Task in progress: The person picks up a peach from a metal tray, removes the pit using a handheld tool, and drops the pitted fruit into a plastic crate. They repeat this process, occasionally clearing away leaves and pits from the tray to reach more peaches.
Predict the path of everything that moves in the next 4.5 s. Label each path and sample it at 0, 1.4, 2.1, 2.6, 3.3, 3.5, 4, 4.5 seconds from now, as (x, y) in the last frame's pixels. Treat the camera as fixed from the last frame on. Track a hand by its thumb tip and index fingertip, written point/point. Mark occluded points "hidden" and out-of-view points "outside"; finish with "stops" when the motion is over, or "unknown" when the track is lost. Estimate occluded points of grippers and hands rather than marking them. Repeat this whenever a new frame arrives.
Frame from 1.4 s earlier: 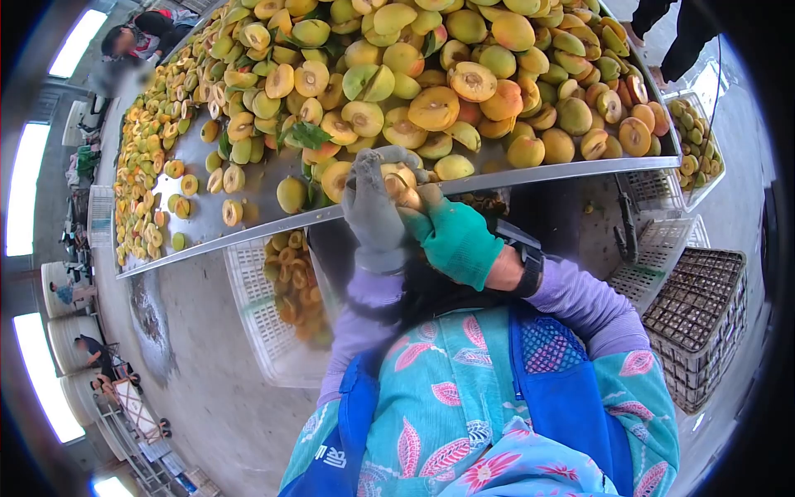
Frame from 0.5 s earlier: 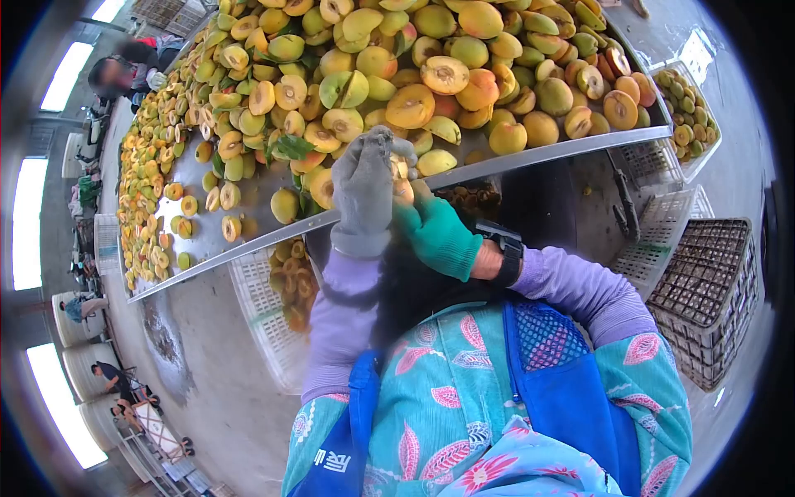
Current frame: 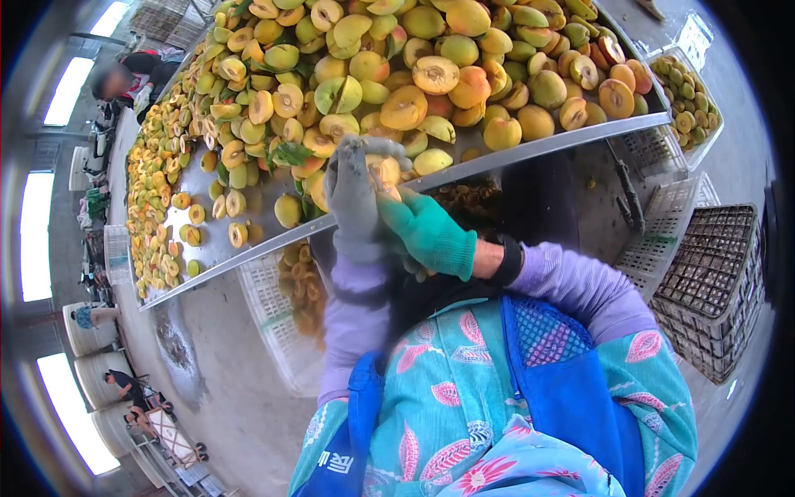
wooden-handled pitting tool: (393, 196) (361, 196) (383, 205) (414, 251) (360, 215) (370, 212) (385, 219) (389, 218)
peach half: (288, 210) (343, 185) (371, 181) (301, 251) hidden hidden hidden hidden
peach half: (320, 190) (320, 190) (320, 190) (320, 190) (342, 208) (350, 203) (374, 200) (384, 194)
left hand: (355, 149)/(382, 150) (342, 186)/(334, 165) (344, 160)/(364, 156) (289, 223)/(302, 216) (325, 195)/(327, 181) (332, 191)/(346, 178) (346, 180)/(362, 176) (376, 164)/(379, 164)
right hand: (376, 199)/(382, 219) (359, 212)/(379, 202) (371, 209)/(380, 223) (399, 216)/(395, 243) (361, 227)/(379, 217) (364, 223)/(385, 218) (370, 225)/(382, 233) (368, 204)/(369, 236)

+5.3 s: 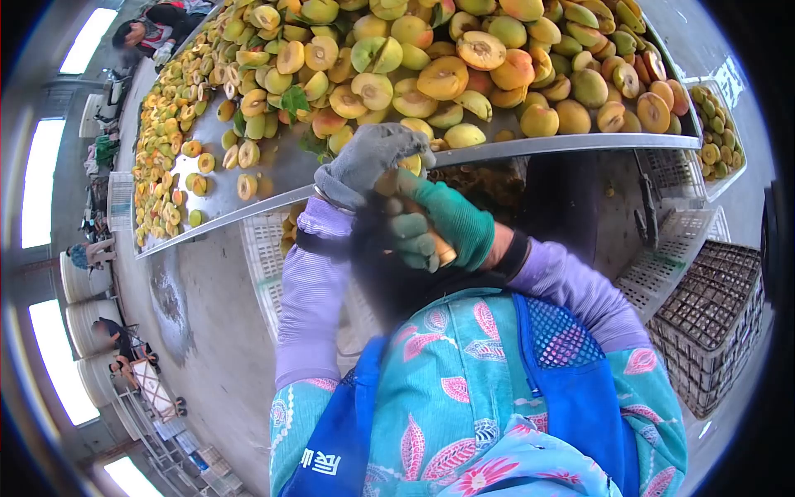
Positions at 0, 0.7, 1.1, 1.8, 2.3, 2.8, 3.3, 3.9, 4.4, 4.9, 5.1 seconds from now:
wooden-handled pitting tool: (422, 224) (460, 208) (430, 150) (394, 165) (412, 208) (414, 207) (421, 158) (393, 157) (404, 157) (404, 158) (406, 152)
peach half: (409, 164) (298, 223) hidden hidden hidden hidden hidden hidden hidden hidden hidden
peach half: hidden hidden (346, 103) (384, 146) (392, 151) (313, 187) hidden hidden hidden hidden hidden
peach half: (329, 122) (329, 122) (329, 122) (329, 122) (329, 122) (329, 122) (315, 121) (377, 134) (395, 129) stops
green leafy sprig: (317, 148) (317, 148) (317, 148) (317, 148) (317, 148) (317, 148) (317, 148) hidden hidden (409, 212) (411, 214)
left hand: (418, 144)/(426, 154) (285, 184)/(290, 178) (359, 114)/(331, 97) (356, 122)/(377, 121) (370, 124)/(398, 133) (301, 169)/(321, 168) (320, 121)/(317, 111) (351, 119)/(365, 112) (364, 111)/(373, 106) (367, 123)/(378, 111) (368, 121)/(380, 111)
right hand: (396, 175)/(396, 208) (448, 174)/(445, 204) (421, 152)/(426, 168) (384, 175)/(396, 175) (391, 163)/(388, 204) (406, 168)/(404, 203) (408, 158)/(410, 181) (382, 174)/(403, 170) (390, 162)/(395, 174) (398, 158)/(389, 181) (396, 151)/(393, 174)

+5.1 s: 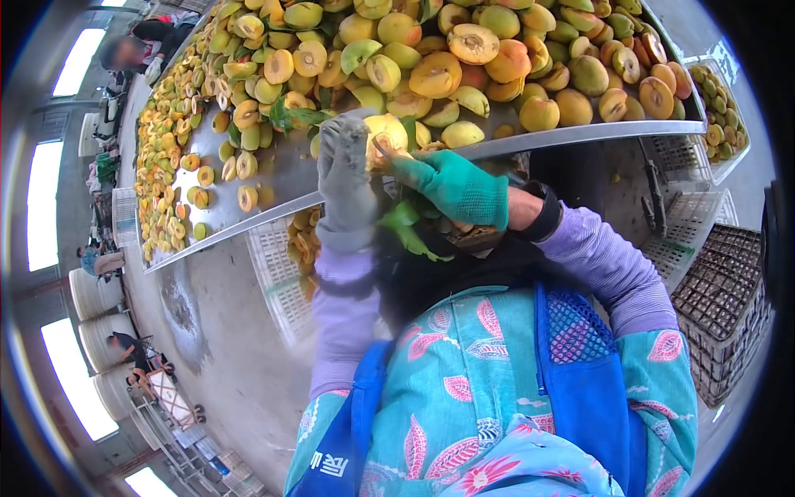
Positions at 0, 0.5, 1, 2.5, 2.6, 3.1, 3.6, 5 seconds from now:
wooden-handled pitting tool: (400, 159) (430, 210) (432, 221) (472, 230) (468, 227) (428, 201) (420, 182) (441, 201)
peach half: (385, 138) (417, 138) (300, 192) hidden hidden hidden hidden hidden
peach half: hidden hidden hidden (377, 198) (393, 213) (400, 185) (407, 165) (403, 142)
green leafy sprig: (407, 229) (392, 246) (368, 238) (416, 177) (432, 162) (438, 159) stops
left hand: (358, 130)/(370, 118) (395, 103)/(416, 112) (272, 186)/(302, 160) (365, 165)/(387, 147) (383, 176)/(411, 140) (383, 157)/(409, 153) (377, 137)/(412, 139) (379, 102)/(420, 123)
right hand: (389, 159)/(389, 183) (404, 153)/(403, 199) (416, 190)/(427, 242) (456, 181)/(452, 231) (454, 190)/(448, 238) (425, 220)/(439, 206) (410, 192)/(415, 187) (421, 159)/(413, 196)

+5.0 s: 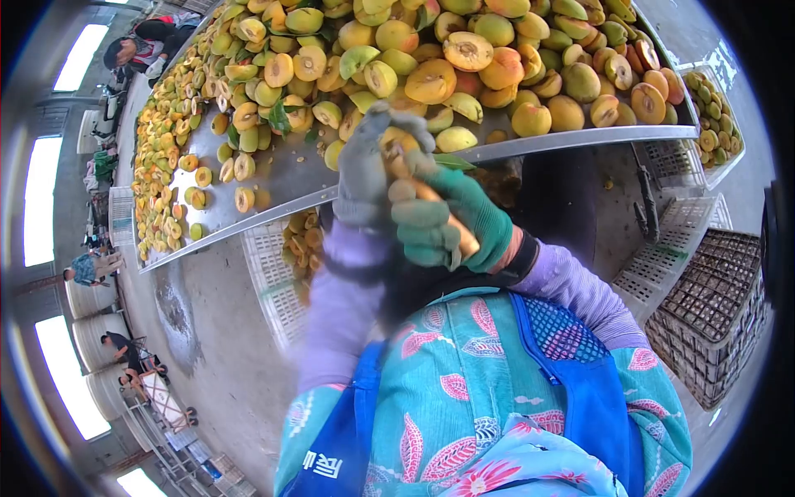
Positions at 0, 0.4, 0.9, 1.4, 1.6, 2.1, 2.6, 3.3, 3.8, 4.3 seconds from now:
wooden-handled pitting tool: (432, 201) (380, 245) (432, 210) (382, 181) (380, 183) (381, 188) (390, 190) (399, 189) (417, 223) (433, 228)
peach half: (397, 144) (338, 197) hidden hidden hidden hidden hidden hidden hidden hidden
peach half: (335, 154) (335, 154) (330, 150) (352, 174) (354, 175) (372, 170) (382, 170) (396, 163) (398, 159) hidden
left hand: (375, 106)/(414, 127) (308, 179)/(330, 172) (338, 156)/(325, 136) (323, 150)/(351, 141) (346, 151)/(358, 143) (336, 139)/(362, 138) (361, 128)/(385, 141) (401, 119)/(406, 133) (382, 119)/(407, 148) (297, 151)/(290, 146)
right hand: (414, 161)/(406, 196) (368, 211)/(377, 253) (415, 167)/(413, 202) (374, 191)/(381, 172) (373, 194)/(385, 180) (374, 196)/(381, 194) (378, 193)/(381, 198) (388, 174)/(376, 205) (397, 171)/(396, 209) (410, 193)/(416, 228)

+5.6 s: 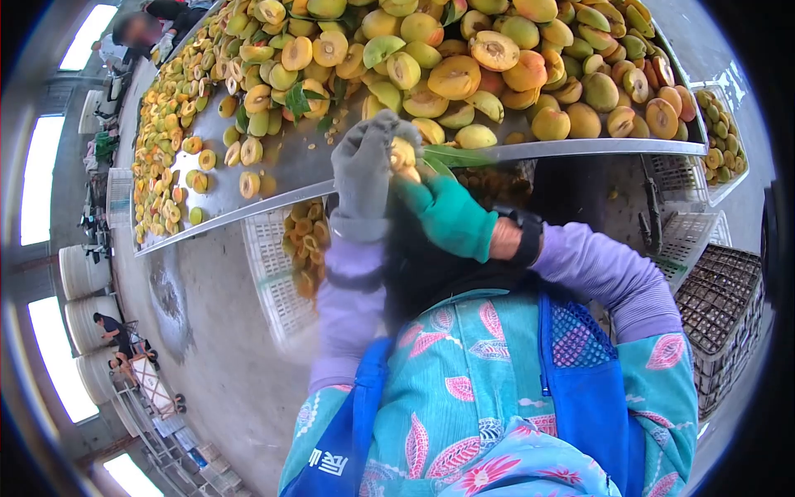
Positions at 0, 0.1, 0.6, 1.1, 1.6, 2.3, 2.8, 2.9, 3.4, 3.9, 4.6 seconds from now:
wooden-handled pitting tool: (410, 175) (424, 205) (427, 202) (419, 210) (452, 217) (424, 171) (403, 163) (403, 165) (429, 166) (428, 200) (433, 232)
peach half: (402, 155) (413, 147) (420, 136) (402, 154) hidden hidden hidden hidden hidden hidden hidden
peach half: (371, 107) (371, 107) (371, 107) (371, 107) (371, 107) (350, 127) (387, 150) (389, 150) (412, 148) (420, 137) (305, 220)
left hand: (382, 117)/(406, 129) (403, 112)/(420, 125) (411, 94)/(428, 113) (384, 113)/(411, 133) (293, 198)/(293, 198) (368, 138)/(356, 125) (353, 128)/(383, 125) (351, 130)/(383, 126) (379, 134)/(393, 129) (406, 108)/(424, 116) (314, 203)/(308, 193)
right hand: (397, 175)/(397, 180) (405, 168)/(403, 190) (407, 149)/(398, 181) (399, 159)/(400, 202) (435, 180)/(435, 220) (409, 171)/(414, 190) (392, 183)/(406, 171) (391, 180)/(406, 174) (420, 210)/(409, 178) (411, 159)/(397, 186) (411, 181)/(413, 230)

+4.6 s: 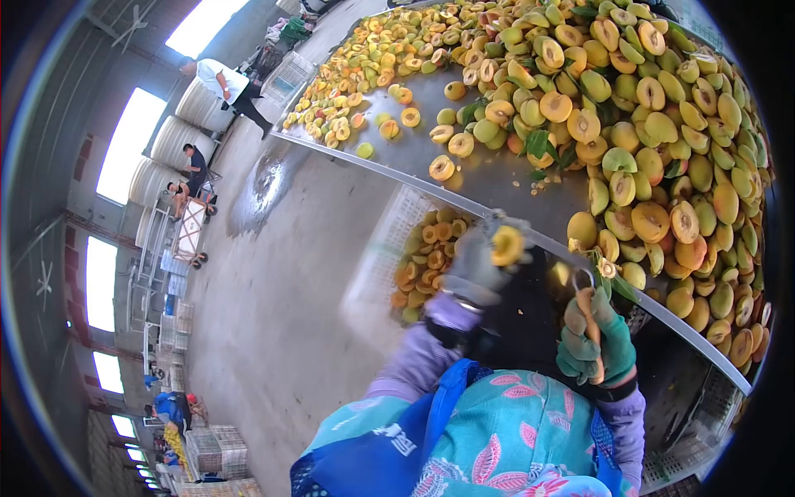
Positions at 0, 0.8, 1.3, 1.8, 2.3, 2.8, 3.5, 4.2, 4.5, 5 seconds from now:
wooden-handled pitting tool: (591, 326) (617, 274) (596, 266) (602, 271) (600, 302) (603, 324) (618, 269) (593, 274) (595, 280) (595, 295)
peach half: (583, 230) (576, 217) (586, 245) (604, 252) (601, 255) (593, 262) hidden hidden hidden hidden
peach half: (599, 196) (599, 196) (599, 196) (599, 196) (599, 196) (599, 196) (579, 217) (589, 250) (592, 258) (598, 250)
left hand: (523, 240)/(521, 228) (590, 236)/(595, 206) (589, 230)/(594, 220) (601, 231)/(609, 230) (615, 226)/(617, 242) (592, 232)/(604, 253) (587, 222)/(592, 212) (595, 241)/(598, 232) (598, 226)/(609, 242) (600, 216)/(611, 232)
right hand: (602, 282)/(583, 315) (615, 276)/(599, 286) (592, 265)/(582, 273) (595, 271)/(585, 274) (610, 268)/(590, 294) (615, 291)/(604, 320) (615, 268)/(601, 277) (589, 271)/(575, 280) (596, 273)/(577, 279) (601, 262)/(582, 288)

